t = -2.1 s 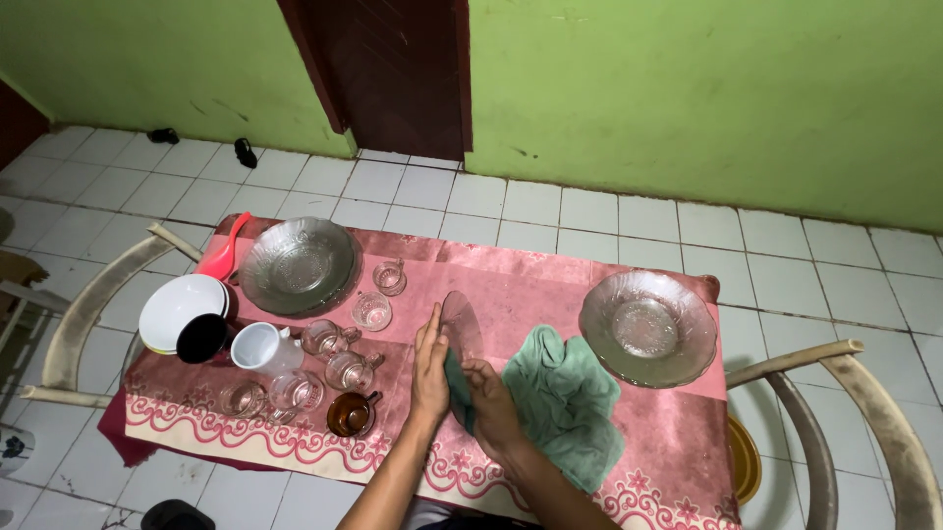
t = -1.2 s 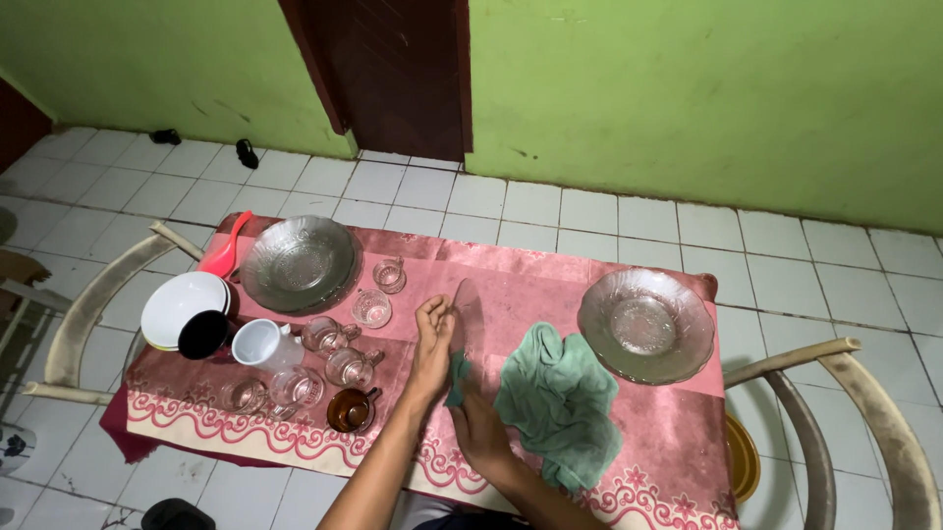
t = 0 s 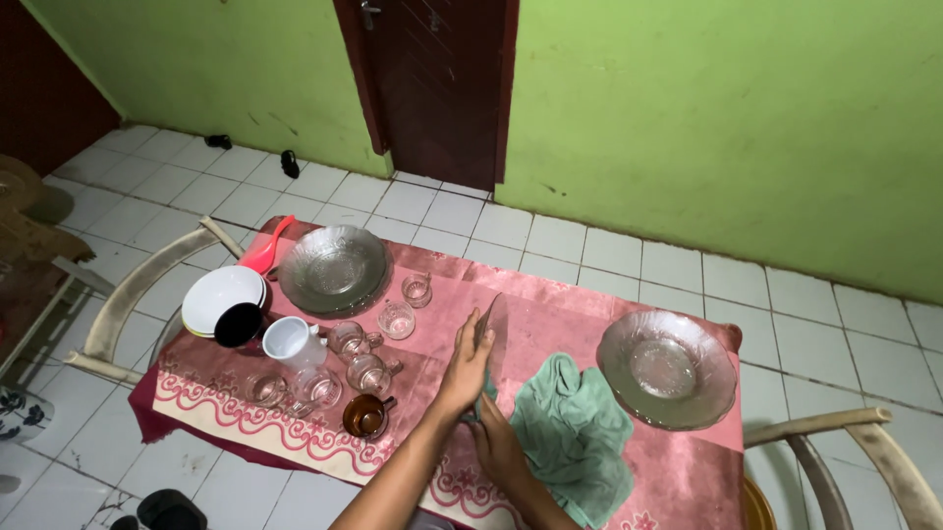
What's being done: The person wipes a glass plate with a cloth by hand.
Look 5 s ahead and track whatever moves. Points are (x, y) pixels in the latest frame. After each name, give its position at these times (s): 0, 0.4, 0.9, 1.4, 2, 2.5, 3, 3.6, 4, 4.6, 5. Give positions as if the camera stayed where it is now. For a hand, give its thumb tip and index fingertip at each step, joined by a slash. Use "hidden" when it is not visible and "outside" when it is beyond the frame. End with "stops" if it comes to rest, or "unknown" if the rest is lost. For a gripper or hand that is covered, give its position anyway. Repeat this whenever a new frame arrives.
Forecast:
small teal cloth: (486, 395) (478, 389) (469, 387) (470, 387) (473, 400) (472, 392) (475, 385) (472, 381) (467, 386) (465, 376) (478, 386)
left hand: (488, 333)/(474, 307) (487, 338)/(472, 302) (474, 323)/(467, 300) (483, 340)/(466, 299) (484, 326)/(474, 301) (481, 342)/(468, 304) (483, 333)/(476, 300) (481, 346)/(466, 307) (469, 336)/(463, 305) (471, 359)/(460, 309) (467, 351)/(462, 310)
right hand: (476, 423)/(476, 393) (472, 421)/(468, 401) (471, 415)/(468, 386) (471, 407)/(469, 378) (471, 415)/(473, 388) (471, 409)/(471, 378) (474, 407)/(475, 373) (475, 416)/(476, 381) (469, 419)/(473, 387) (464, 413)/(469, 381) (470, 428)/(471, 394)

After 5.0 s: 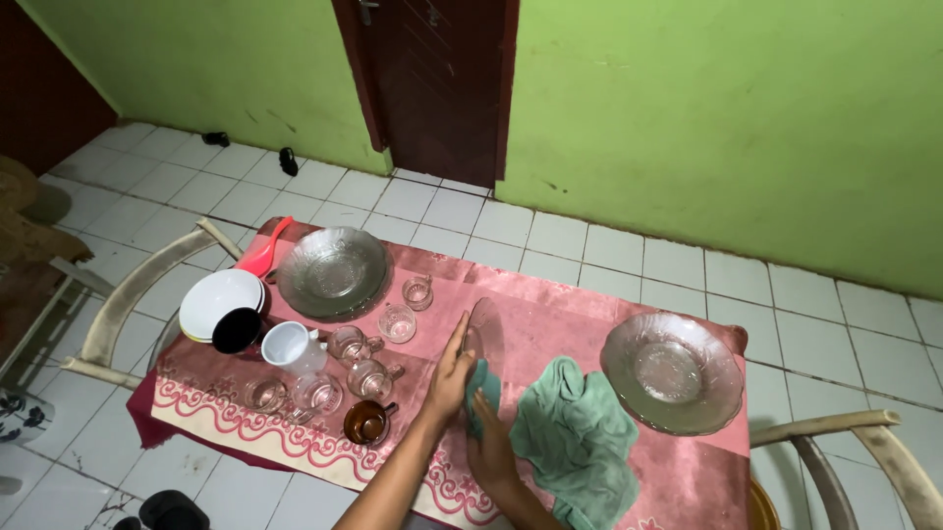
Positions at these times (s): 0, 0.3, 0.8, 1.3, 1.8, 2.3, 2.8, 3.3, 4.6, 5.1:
small teal cloth: (482, 390) (480, 393) (470, 398) (465, 390) (467, 400) (465, 384) (464, 404) (463, 406) (463, 410) (454, 405)
left hand: (470, 356)/(464, 314) (480, 345)/(471, 312) (478, 357)/(464, 313) (470, 342)/(463, 309) (478, 357)/(464, 312) (468, 342)/(466, 310) (486, 373)/(464, 315) (475, 353)/(467, 313) (485, 378)/(456, 319) (463, 349)/(455, 314)
right hand: (474, 432)/(475, 398) (476, 430)/(478, 395) (470, 421)/(473, 390) (468, 421)/(469, 392) (461, 410)/(461, 387) (459, 423)/(462, 393) (461, 412)/(471, 377) (458, 423)/(461, 394) (460, 420)/(461, 393) (458, 442)/(461, 408)

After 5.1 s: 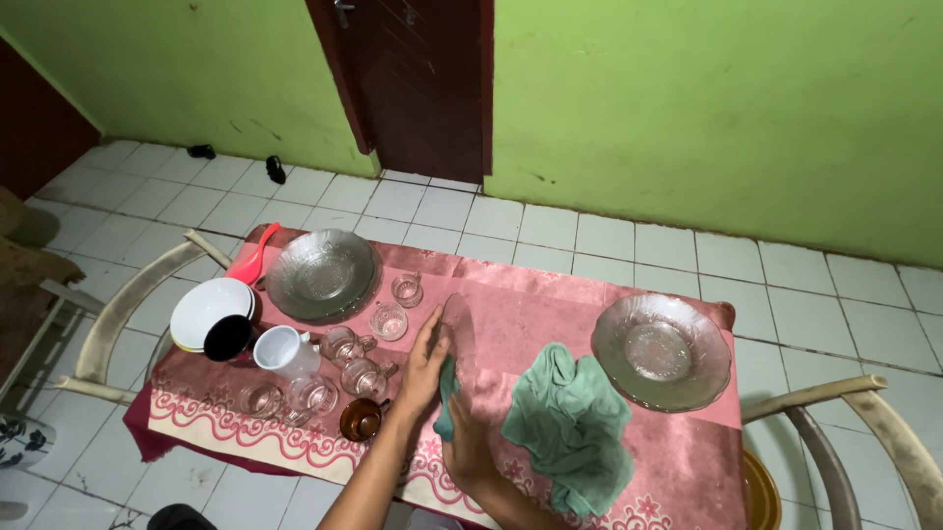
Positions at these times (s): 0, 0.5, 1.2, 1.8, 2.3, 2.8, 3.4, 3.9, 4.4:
clear glass plate: (457, 356) (459, 362) (462, 364) (455, 358) (468, 368) (471, 342) (456, 349) (459, 345) (465, 343)
small teal cloth: (445, 397) (449, 400) (461, 344) (459, 368) (507, 375) (545, 308) (459, 322) (469, 323) (478, 317)
left hand: (448, 340)/(439, 307) (452, 372)/(436, 322) (449, 362)/(442, 319) (443, 348)/(433, 313) (448, 335)/(443, 306) (452, 336)/(458, 324) (441, 346)/(446, 325) (447, 347)/(457, 336) (451, 341)/(463, 331)
right hand: (452, 434)/(452, 400) (449, 426)/(447, 393) (458, 369)/(444, 369) (463, 373)/(450, 385) (503, 382)/(503, 373) (536, 315)/(535, 308) (458, 359)/(454, 330) (466, 349)/(466, 320) (463, 351)/(458, 326)

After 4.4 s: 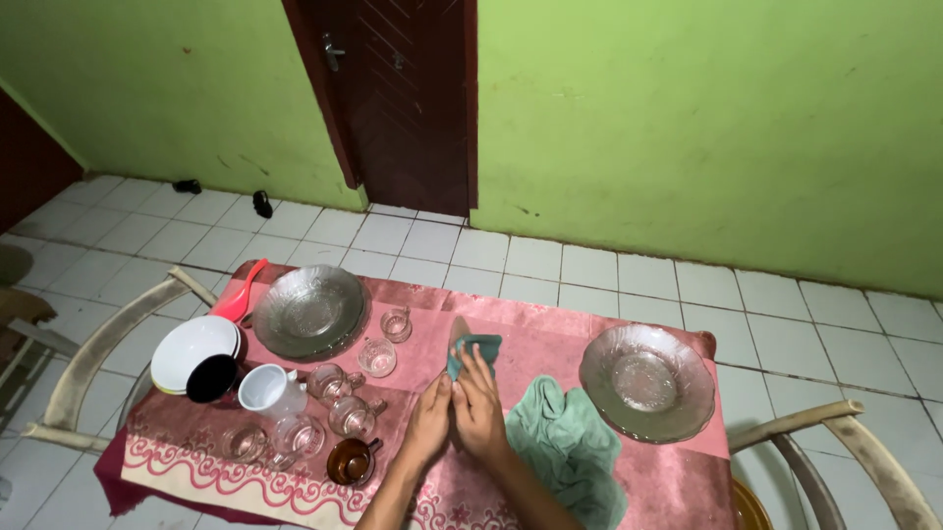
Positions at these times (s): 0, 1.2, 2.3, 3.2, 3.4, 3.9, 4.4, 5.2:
small teal cloth: (474, 352) (473, 349) (464, 352) (469, 353) (474, 382) (473, 356) (468, 389) (474, 382)
left hand: (447, 377)/(459, 366) (442, 378)/(454, 355) (432, 378)/(442, 363) (442, 380)/(452, 359) (425, 373)/(443, 362) (440, 377)/(459, 368) (426, 370)/(447, 353) (432, 374)/(452, 364)
right hand: (460, 387)/(455, 362) (462, 387)/(458, 361) (452, 403)/(448, 359) (457, 401)/(467, 347) (468, 419)/(476, 374) (464, 394)/(463, 349) (461, 432)/(464, 386) (467, 428)/(469, 385)

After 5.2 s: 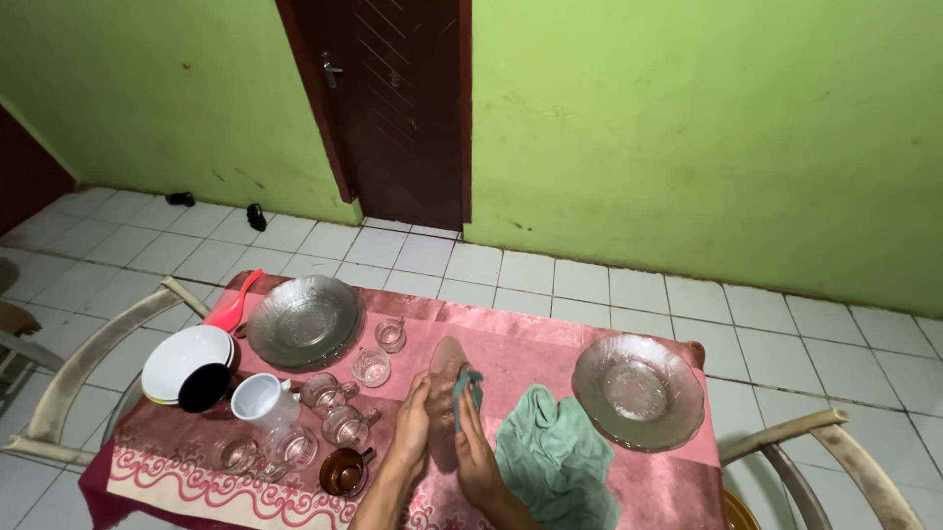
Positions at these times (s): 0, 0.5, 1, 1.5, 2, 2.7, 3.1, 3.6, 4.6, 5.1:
small teal cloth: (466, 390) (464, 388) (461, 372) (472, 418) (465, 363) (465, 364) (467, 407) (459, 360) (465, 379) (468, 381)
left hand: (424, 382)/(444, 373) (413, 379)/(437, 391) (432, 386)/(445, 370) (415, 377)/(430, 378) (434, 381)/(449, 372) (439, 376)/(455, 364) (405, 376)/(424, 370) (422, 382)/(440, 368) (417, 376)/(432, 378) (436, 378)/(456, 371)
right hand: (459, 435)/(461, 394) (454, 429)/(462, 387) (449, 427)/(447, 374) (460, 451)/(469, 410) (455, 402)/(457, 359) (453, 410)/(455, 366) (459, 438)/(466, 405) (447, 398)/(452, 352) (463, 403)/(466, 370) (446, 427)/(455, 377)

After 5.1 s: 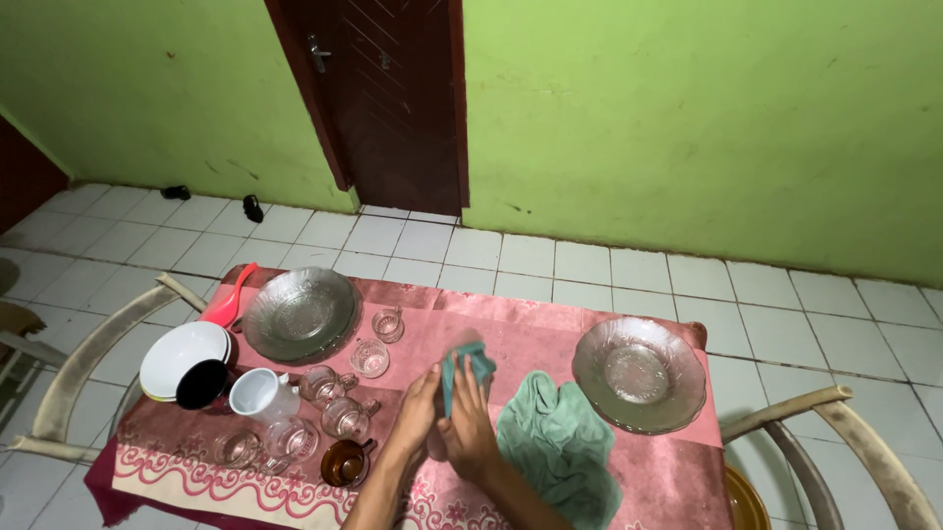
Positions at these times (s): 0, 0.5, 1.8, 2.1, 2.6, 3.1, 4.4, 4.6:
clear glass plate: (454, 392) (452, 394) (420, 413) (430, 402) (452, 402) stops
small teal cloth: (467, 367) (487, 396) (332, 314) stops
large light green towel: (557, 446) (557, 446) (557, 446) (545, 454) (558, 454) (533, 447) stops
left hand: (433, 367)/(453, 358) (424, 369)/(439, 353) (405, 395)/(419, 383) (401, 385)/(422, 370) (423, 378)/(440, 362) (426, 375)/(445, 360) (425, 378)/(444, 363) (417, 378)/(438, 363)
right hand: (444, 416)/(451, 365) (487, 384)/(471, 396) (399, 331)/(399, 308) (513, 369)/(518, 375) (503, 417)/(502, 414) (463, 414)/(469, 378) (461, 385)/(465, 353) (451, 414)/(466, 379)

